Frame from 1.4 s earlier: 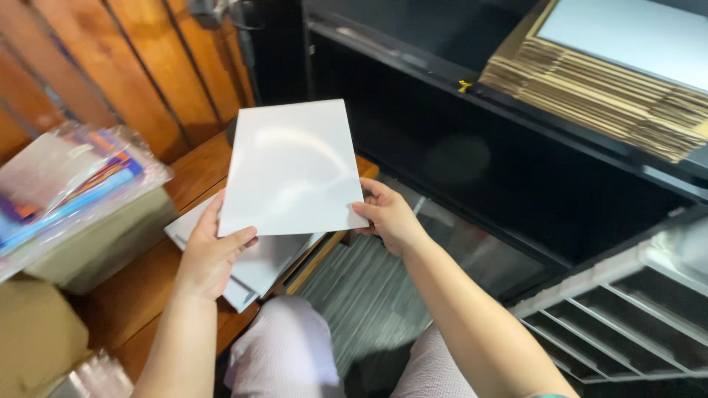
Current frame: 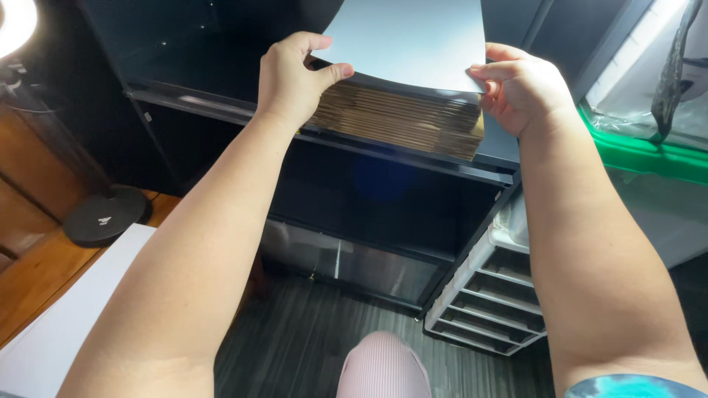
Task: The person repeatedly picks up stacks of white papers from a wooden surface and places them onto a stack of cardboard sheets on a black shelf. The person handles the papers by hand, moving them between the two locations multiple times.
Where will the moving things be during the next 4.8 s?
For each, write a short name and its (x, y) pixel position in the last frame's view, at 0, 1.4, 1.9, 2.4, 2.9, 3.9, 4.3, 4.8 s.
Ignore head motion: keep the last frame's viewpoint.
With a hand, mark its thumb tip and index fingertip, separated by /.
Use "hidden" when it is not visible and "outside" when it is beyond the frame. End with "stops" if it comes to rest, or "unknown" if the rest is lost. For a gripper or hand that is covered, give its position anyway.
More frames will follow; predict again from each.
white paper sheaf: (407, 35) (416, 58) (415, 62) stops
left hand: (356, 69)/(330, 42) (360, 83)/(347, 68) (362, 83)/(347, 70) (344, 87)/(338, 69) (222, 236)/(206, 215) (81, 387)/(75, 381) (110, 383)/(86, 373) (143, 382)/(94, 375)
right hand: (472, 74)/(471, 49) (467, 84)/(473, 66) (467, 85)/(474, 73) (479, 79)/(487, 64) (336, 152)/(332, 140) (148, 370)/(143, 334) (142, 374)/(144, 330) (148, 370)/(147, 327)

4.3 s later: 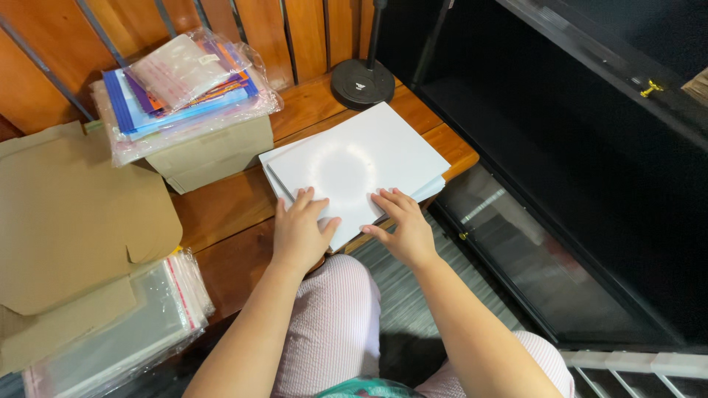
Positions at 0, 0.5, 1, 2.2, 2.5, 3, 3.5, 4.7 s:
white paper sheaf: (356, 171) (356, 171) (358, 169) (356, 170) (356, 172) (362, 170) (373, 166) (393, 152)
left hand: (339, 221)/(326, 203) (362, 237)/(333, 208) (347, 239)/(335, 218) (293, 169)/(272, 154) (298, 176)/(277, 159) (306, 200)/(288, 190) (336, 207)/(314, 182) (346, 194)/(324, 161)
right hand: (361, 230)/(373, 198) (364, 229)/(373, 196) (369, 223)/(390, 212) (357, 224)/(363, 220) (366, 227)/(368, 223) (401, 217)/(400, 210) (425, 205)/(420, 200) (439, 205)/(442, 184)

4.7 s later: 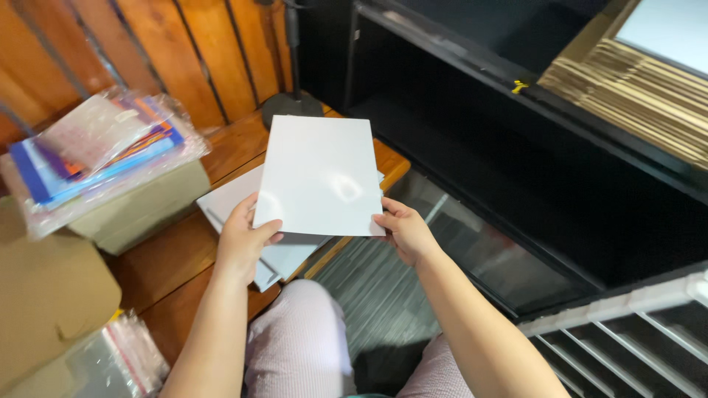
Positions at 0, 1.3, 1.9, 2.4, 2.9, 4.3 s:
white paper sheaf: (320, 177) outside outside outside outside outside
left hand: (281, 224)/(256, 197) (666, 28)/outside (644, 37)/(628, 20) (632, 47)/(615, 36) (626, 49)/(612, 43) (363, 192)/(359, 182)
right hand: (372, 217)/(372, 197) outside outside outside outside (517, 169)/(520, 146)

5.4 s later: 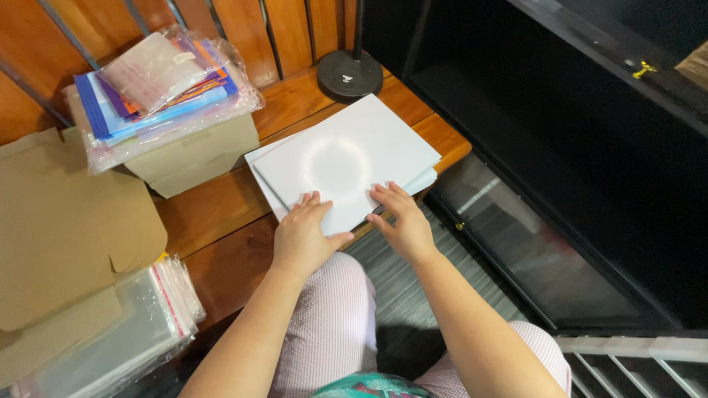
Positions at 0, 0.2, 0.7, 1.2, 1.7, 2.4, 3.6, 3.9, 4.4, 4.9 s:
white paper sheaf: (345, 164) (345, 164) (345, 164) (346, 167) (346, 167) (346, 165) (347, 169) (354, 172) (361, 176) (372, 165)
left hand: (347, 235)/(330, 205) (326, 211)/(313, 192) (288, 177)/(264, 154) (287, 175)/(265, 152) (257, 164)/(262, 150) (260, 163)/(261, 151) (275, 154)/(269, 147) (274, 166)/(270, 167) (296, 200)/(292, 198) (331, 207)/(307, 178)
right hand: (368, 217)/(371, 194) (367, 217)/(371, 194) (366, 216)/(371, 194) (366, 216)/(370, 194) (366, 218)/(370, 195) (364, 217)/(369, 194) (360, 222)/(391, 203) (370, 223)/(402, 204) (401, 218)/(422, 187) (425, 193)/(442, 183)

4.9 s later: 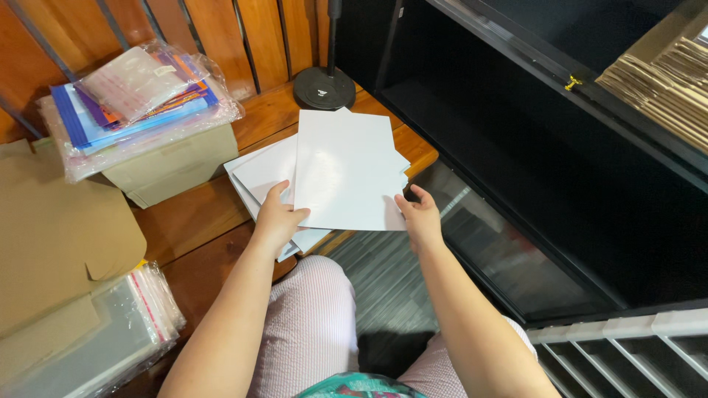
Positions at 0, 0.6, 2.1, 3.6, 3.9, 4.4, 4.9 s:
white paper sheaf: (347, 171) (347, 171) (352, 169) outside outside outside outside
left hand: (309, 211)/(285, 185) (315, 212)/(292, 186) (314, 208)/(293, 181) outside outside outside outside
right hand: (398, 197)/(413, 188) (395, 208)/(396, 203) (405, 208)/(405, 189) outside outside outside outside

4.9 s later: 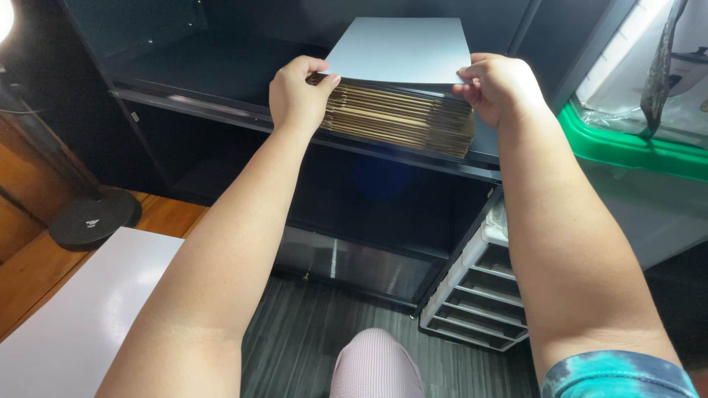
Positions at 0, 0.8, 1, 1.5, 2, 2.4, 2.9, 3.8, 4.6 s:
thick stack of white paper: (88, 310) (88, 310) (88, 310) (88, 310) (88, 310) (88, 310) (88, 310) (88, 310) (153, 299)
left hand: (336, 76)/(329, 67) (337, 75)/(333, 71) (338, 76)/(333, 71) (331, 76)/(334, 75) (333, 136)/(321, 93) (229, 258)/(217, 231) (113, 366)/(104, 357) (108, 384)/(95, 377) (71, 384)/outside
right hand: (462, 74)/(466, 57) (460, 77)/(467, 62) (458, 77)/(466, 71) (466, 87)/(470, 86) (471, 112)/(471, 98) (401, 171)/(397, 159) (274, 240)/(264, 235) (140, 363)/(142, 333) (175, 330)/(197, 304)

